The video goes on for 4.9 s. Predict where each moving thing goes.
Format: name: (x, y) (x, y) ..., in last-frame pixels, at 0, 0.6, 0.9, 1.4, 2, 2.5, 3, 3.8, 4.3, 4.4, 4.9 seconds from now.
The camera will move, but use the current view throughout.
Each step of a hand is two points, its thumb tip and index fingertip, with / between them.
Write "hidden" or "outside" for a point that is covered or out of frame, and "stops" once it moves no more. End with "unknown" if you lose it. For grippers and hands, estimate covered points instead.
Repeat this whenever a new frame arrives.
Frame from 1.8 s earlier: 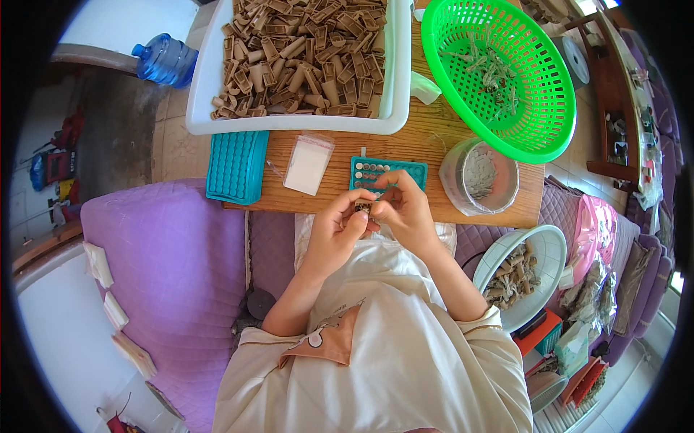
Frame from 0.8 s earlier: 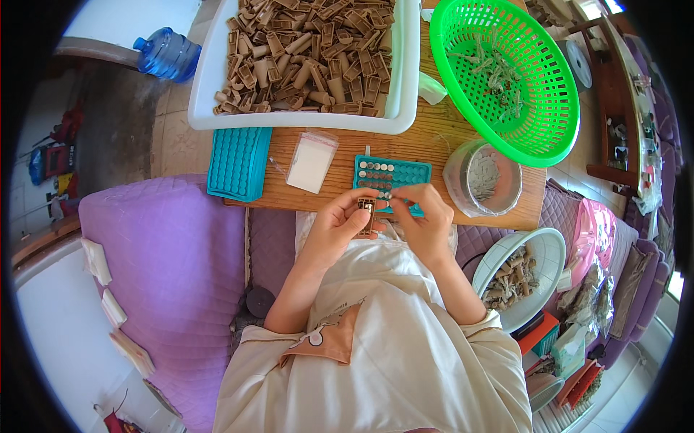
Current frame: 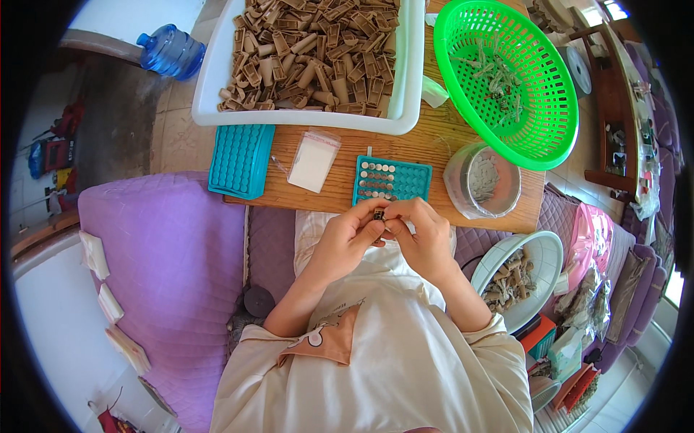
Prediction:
brown plastic half shell with LED light: (378, 219) (367, 231) (357, 232) (345, 227) (336, 221) (325, 213) (335, 193) (383, 202) (403, 204) (404, 204) (407, 211)
brown plastic half shell: hidden hidden hidden hidden hidden (293, 13) (408, 112) (407, 205) (412, 207) (415, 206) (415, 216)
left hand: (382, 222)/(389, 206) (368, 234)/(381, 222) (357, 228)/(370, 220) (346, 223)/(357, 213) (338, 215)/(348, 204) (324, 205)/(329, 192) (320, 189)/(329, 170) (379, 215)/(377, 180) (408, 220)/(401, 182) (407, 219)/(406, 184) (423, 228)/(416, 192)
right hand: (394, 219)/(397, 211) (372, 137)/(371, 118) (347, 64)/(347, 51) (342, 26)/(361, 10) (288, 37)/(280, 30) (311, 11)/(310, 10) (423, 111)/(422, 100) (405, 219)/(416, 197) (402, 220)/(414, 200) (407, 223)/(419, 202) (397, 223)/(415, 208)

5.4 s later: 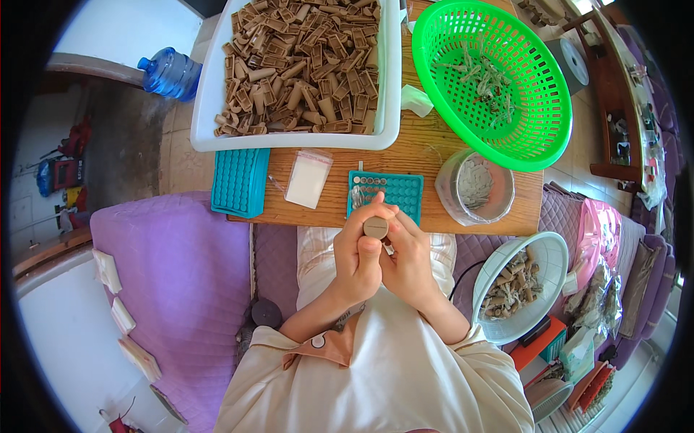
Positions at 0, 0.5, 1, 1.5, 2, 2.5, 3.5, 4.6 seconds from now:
brown plastic half shell with LED light: (375, 224) (389, 230) (388, 250) (390, 254) (377, 212) (354, 214) (381, 218) (391, 229)
brown plastic half shell: (375, 232) (393, 234) (389, 256) (393, 259) (380, 212) (356, 214) (383, 218) (393, 229)
left hand: (372, 241)/(388, 213) (384, 246)/(406, 218) (384, 310)/(405, 195) (422, 306)/(419, 215) (368, 218)/(393, 202) (341, 207)/(362, 202) (358, 206)/(389, 205) (377, 215)/(398, 215)
right hand: (369, 242)/(373, 224) (386, 240)/(396, 219) (377, 268)/(383, 234) (376, 278)/(383, 237) (423, 212)/(422, 188) (461, 169)/(466, 168) (408, 208)/(410, 202) (406, 218)/(404, 212)

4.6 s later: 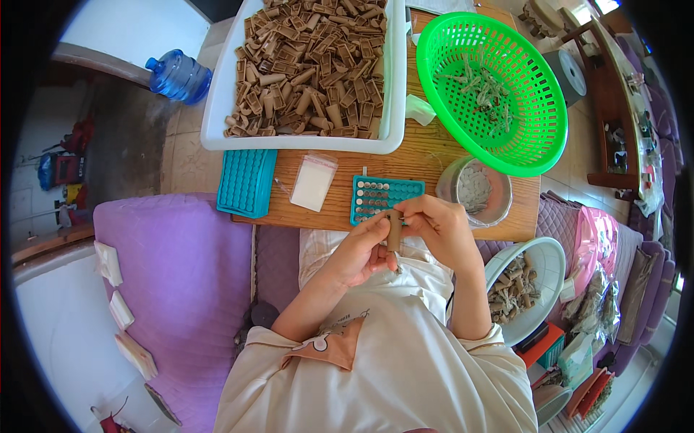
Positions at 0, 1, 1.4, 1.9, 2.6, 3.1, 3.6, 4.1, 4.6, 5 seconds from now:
brown plastic half shell with LED light: (394, 231) (468, 254) hidden hidden hidden hidden hidden hidden hidden hidden
brown plastic half shell: (396, 231) (468, 255) hidden hidden hidden hidden hidden hidden hidden hidden
brown plastic half shell: hidden hidden hidden hidden (372, 82) (389, 190) (370, 202) (372, 212) (360, 222) (354, 219)
LED module with coiled wire: hidden hidden hidden hidden (511, 100) (432, 178) (413, 207) (416, 220) (410, 231) (402, 228)
left hand: (381, 217)/(400, 218) (431, 227)/(443, 226) (370, 105)/(354, 97) (356, 107)/(353, 104) (374, 82)/(371, 73) (423, 187)/(420, 166) (404, 214)/(400, 197) (404, 229)/(402, 213) (398, 243)/(394, 226) (394, 240)/(387, 219)
right hand: (409, 220)/(406, 214) (481, 243)/(478, 242) (526, 278)/(529, 276) (495, 110)/(495, 98) (513, 102)/(508, 94) (439, 182)/(438, 163) (416, 214)/(415, 195) (412, 226)/(418, 211) (403, 236)/(414, 221) (399, 234)/(409, 221)

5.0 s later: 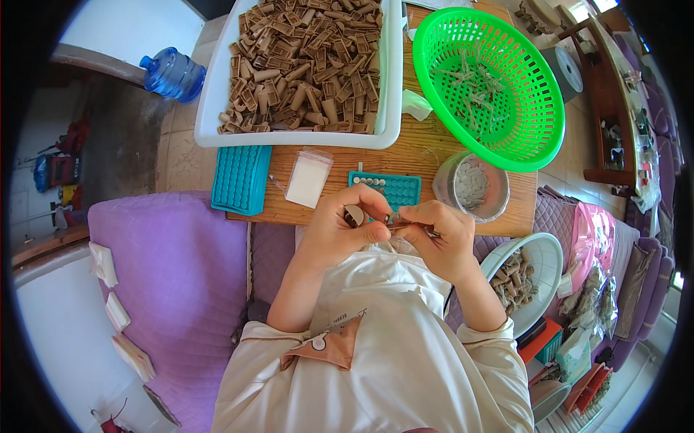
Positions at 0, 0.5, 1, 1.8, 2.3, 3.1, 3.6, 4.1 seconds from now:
brown plastic half shell: (352, 215) (349, 212) (363, 203) (382, 222) (373, 210) (376, 213) (342, 203) (356, 224)
LED module with coiled wire: (401, 224) (397, 216) (397, 208) (388, 227) (382, 218) (379, 216) (344, 208) (357, 228)
left hand: (393, 236)/(386, 215) (389, 224)/(377, 205) (341, 197)/(371, 177) (384, 244)/(388, 197) (363, 216)/(374, 182) (378, 221)/(375, 192) (339, 200)/(341, 177) (355, 219)/(360, 198)
right hand: (398, 230)/(409, 217) (394, 224)/(405, 209) (399, 220)/(410, 205) (390, 242)/(397, 233) (392, 227)/(406, 211) (381, 218)/(386, 194) (406, 185)/(409, 171) (392, 210)/(390, 196)

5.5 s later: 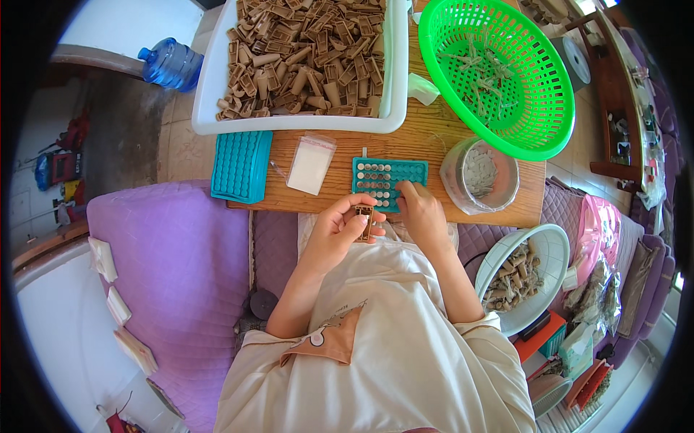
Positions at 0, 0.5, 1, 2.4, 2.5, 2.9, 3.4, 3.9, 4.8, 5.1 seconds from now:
brown plastic half shell: (363, 222) (367, 221) (349, 215) (373, 228) (372, 231) (358, 225) (337, 231) (320, 230) stops
left hand: (364, 216)/(372, 202) (368, 214)/(376, 198) (347, 209)/(357, 195) (374, 236)/(382, 221) (375, 239)/(384, 225) (361, 231)/(373, 218) (335, 228)/(347, 218) (322, 227)/(329, 214) stops
right hand: (402, 200)/(402, 190) (384, 217)/(381, 208) (391, 200)/(398, 187) (387, 229)/(381, 216) (385, 228)/(378, 211) (372, 222)/(354, 197) (307, 88)/(298, 82) (315, 84)/(303, 86) (312, 104)/(312, 104) (316, 85)/(327, 80)

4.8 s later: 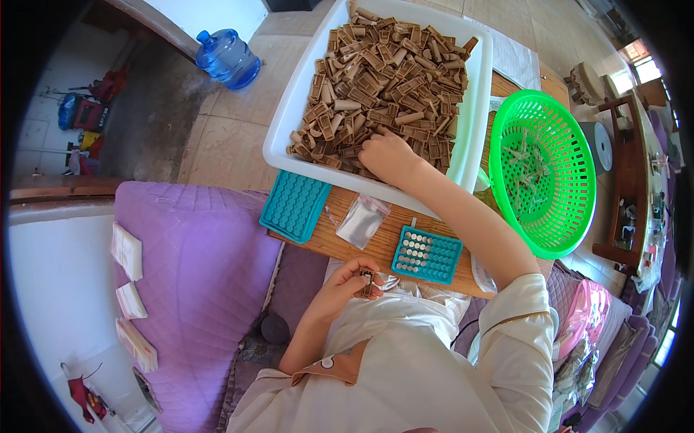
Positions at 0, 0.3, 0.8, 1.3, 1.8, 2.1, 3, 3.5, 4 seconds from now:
brown plastic half shell: (365, 284) (361, 282) (394, 261) (409, 261) (420, 268) (425, 273) (428, 279) (425, 298) (380, 271)
LED module with coiled wire: hidden hidden (396, 265) (410, 265) (424, 273) hidden hidden hidden hidden
brown plastic half shell: hidden (395, 142) (455, 178) (455, 208) (436, 267) (431, 271) (433, 284) (425, 302) (382, 273)
left hand: (364, 279)/(374, 269) (363, 278)/(372, 268) (392, 258)/(399, 240) (398, 262)/(404, 237) (422, 283)/(416, 246) (430, 288)/(427, 255) (441, 301)/(439, 266) (433, 323)/(441, 292) (366, 272)/(394, 255)
right hand: (374, 162)/(373, 161) (392, 152)/(401, 151) (451, 185)/(456, 160) (458, 221)/(466, 206) (434, 280)/(436, 262) (431, 281)/(433, 265) (421, 292)/(437, 282) (407, 302)/(416, 294) (501, 269)/(502, 260)

